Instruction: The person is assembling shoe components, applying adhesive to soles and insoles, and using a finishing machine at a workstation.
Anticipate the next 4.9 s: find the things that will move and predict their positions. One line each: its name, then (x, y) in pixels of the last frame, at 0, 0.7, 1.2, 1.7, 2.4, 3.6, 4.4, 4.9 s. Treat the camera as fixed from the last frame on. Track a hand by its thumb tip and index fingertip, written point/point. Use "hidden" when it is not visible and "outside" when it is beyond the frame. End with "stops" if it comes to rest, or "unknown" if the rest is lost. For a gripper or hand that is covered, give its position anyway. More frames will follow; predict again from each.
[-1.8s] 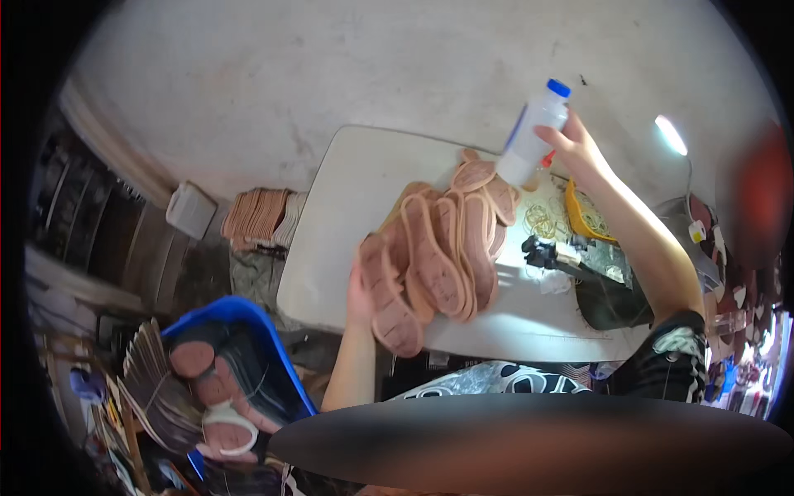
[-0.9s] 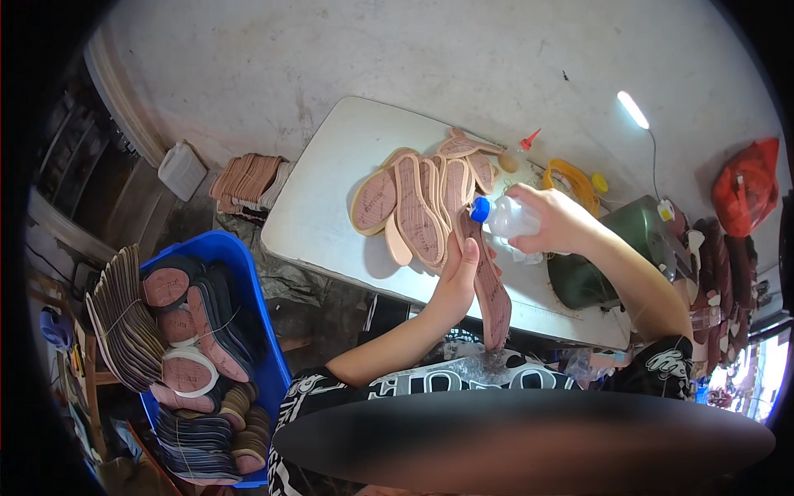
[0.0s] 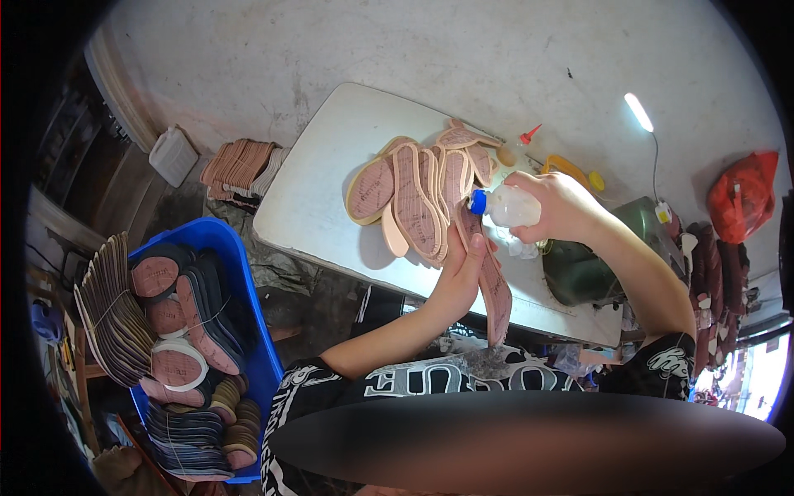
white glue bottle with blue cap: (510, 207) (515, 171) (500, 95) (484, 112) stops
pink insole with beige trim: (488, 272) (468, 259) (438, 241) (412, 232) (427, 231) (518, 291) (535, 290) (529, 280)
left hand: (476, 234)/(479, 223) (438, 214)/(454, 208) (406, 207)/(432, 205) (371, 204)/(409, 208) (393, 200)/(425, 202) (507, 250)/(504, 226) (534, 276)/(528, 244) (526, 271)/(517, 238)
right hand: (521, 234)/(512, 188) (502, 187)/(511, 145) (495, 98)/(515, 85) (480, 119)/(494, 105) (471, 128)/(485, 129) (547, 255)/(543, 231) (549, 286)/(552, 256) (545, 296)/(548, 263)

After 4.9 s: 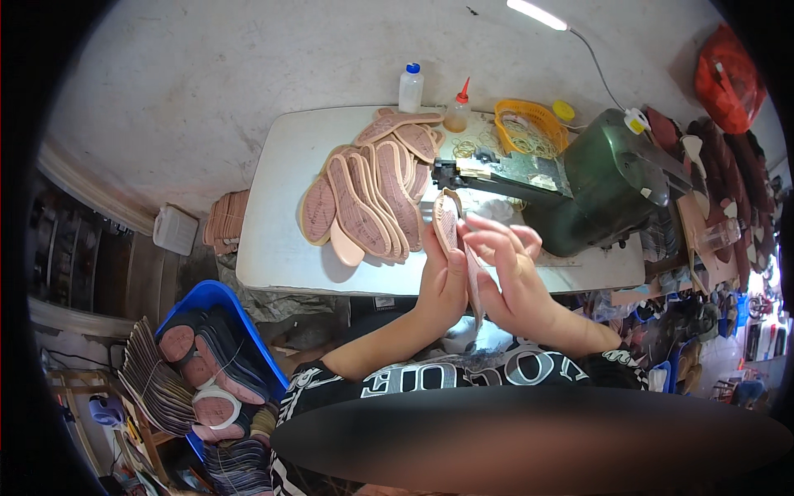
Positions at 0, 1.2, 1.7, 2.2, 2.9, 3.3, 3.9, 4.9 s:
pink insole with beige trim: (464, 260) (426, 219) (404, 242) (401, 245) (399, 251) (399, 262) (405, 260) (406, 256)
left hand: (453, 253)/(447, 216) (431, 240)/(422, 190) (456, 281)/(474, 230) (450, 274)/(473, 252) (468, 289)/(465, 263) (466, 297)/(464, 275) (460, 287)/(479, 297) (455, 281)/(477, 289)
right hand: (488, 273)/(474, 237) (491, 246)/(498, 234) (526, 219)/(513, 230) (497, 240)/(503, 247) (494, 265)/(501, 269) (490, 270)/(495, 277) (488, 276)/(491, 273) (495, 286)/(505, 290)

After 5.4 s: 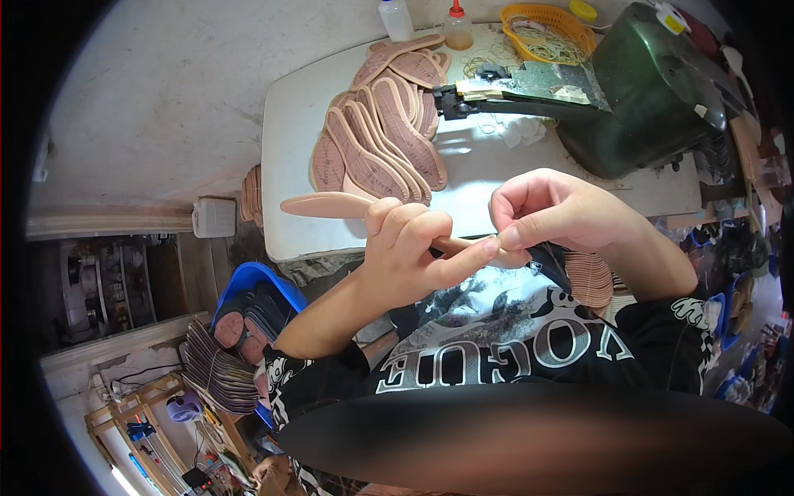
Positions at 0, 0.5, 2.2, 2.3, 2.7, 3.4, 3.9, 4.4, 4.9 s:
pink insole with beige trim: (404, 224) (407, 229) (464, 190) (464, 188) (464, 186) (461, 196) (417, 199) stops
left hand: (469, 251)/(497, 246) (469, 261)/(484, 261) (397, 171)/(485, 139) (404, 169)/(487, 141) (427, 171)/(494, 135) (430, 166)/(481, 138) (496, 238)/(485, 167) (483, 234)/(491, 200) (481, 237)/(503, 223)
right hand: (508, 240)/(515, 245) (502, 265)/(505, 259) (485, 130)/(479, 125) (488, 126)/(487, 120) (487, 150)/(492, 121) (492, 136)/(503, 132) (527, 178)/(521, 189) (513, 202)/(519, 204) (508, 205)/(506, 209)

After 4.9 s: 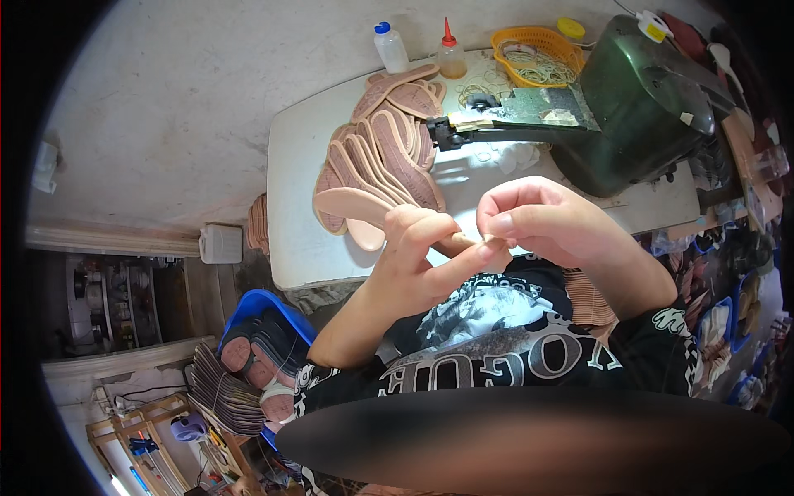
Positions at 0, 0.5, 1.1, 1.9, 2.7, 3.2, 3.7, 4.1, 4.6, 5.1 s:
pink insole with beige trim: (412, 226) (416, 224) (418, 220) (424, 221) (429, 223) (445, 227) (438, 224) stops
left hand: (474, 264)/(492, 250) (480, 267)/(493, 257) (482, 252)/(483, 231) (476, 250)/(471, 229) (486, 250)/(491, 237) (494, 248)/(480, 206) (487, 242)/(491, 199) (485, 244)/(485, 223) (483, 244)/(473, 217) (480, 237)/(476, 208)
right hand: (495, 233)/(494, 237) (481, 247)/(481, 250) (499, 234)/(495, 241) (500, 232)/(494, 228) (485, 252)/(461, 226) (502, 213)/(493, 219) (504, 226)/(492, 235) (498, 239)/(499, 238) (491, 232)/(480, 239) (494, 223)/(478, 232)

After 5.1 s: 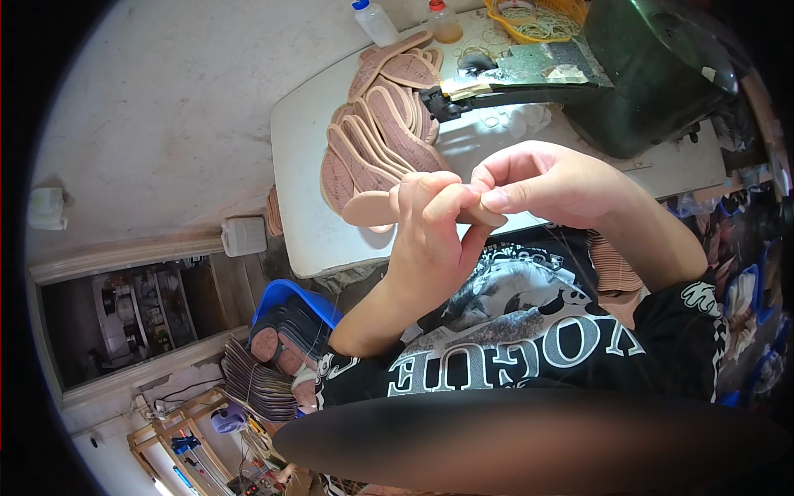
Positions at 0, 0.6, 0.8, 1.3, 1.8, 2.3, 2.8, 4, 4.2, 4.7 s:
pink insole with beige trim: (428, 207) (439, 208) (443, 209) (454, 210) (434, 208) (457, 229) (470, 205) (477, 183) (477, 185) (480, 178)
left hand: (487, 215)/(473, 187) (498, 222)/(495, 194) (499, 222)/(488, 191) (507, 223)/(480, 195) (475, 232)/(443, 148) (445, 200)/(498, 185) (470, 186)/(486, 173) (484, 177)/(487, 163) (485, 180)/(488, 165) (490, 183)/(483, 173)
right hand: (494, 204)/(479, 213) (499, 202)/(485, 216) (499, 180)/(481, 191) (503, 209)/(490, 212) (506, 203)/(476, 154) (484, 170)/(471, 161) (512, 140)/(494, 141) (508, 164)/(494, 153) stops

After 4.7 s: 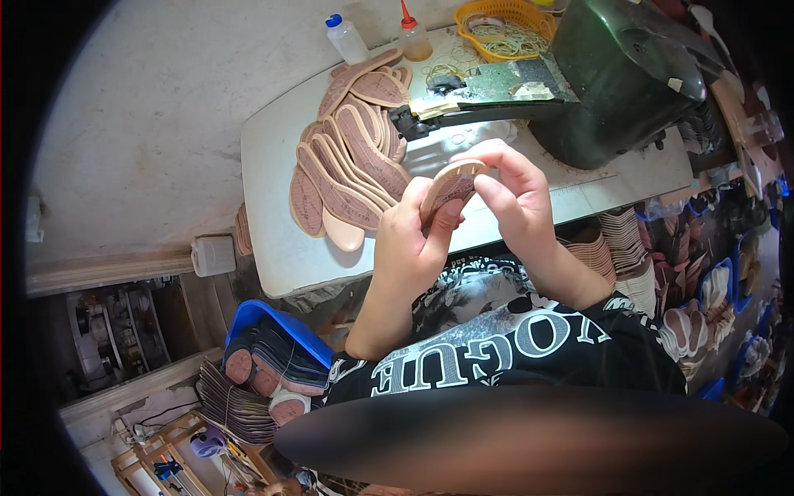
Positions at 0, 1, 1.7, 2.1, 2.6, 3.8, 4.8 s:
pink insole with beige trim: (449, 196) (438, 206) (445, 211) (425, 208) (420, 219) (403, 182) (364, 176)
left hand: (459, 200)/(451, 190) (443, 218)/(442, 197) (457, 220)/(450, 207) (444, 221)/(453, 188) (455, 233)/(455, 203) (394, 156)/(405, 163) (337, 169)/(350, 176)
right hand: (475, 183)/(466, 173) (521, 142)/(517, 162) (502, 160)/(483, 161) (516, 152)/(519, 203) (476, 199)/(468, 170) (415, 137)/(415, 163) (441, 200)/(440, 173)

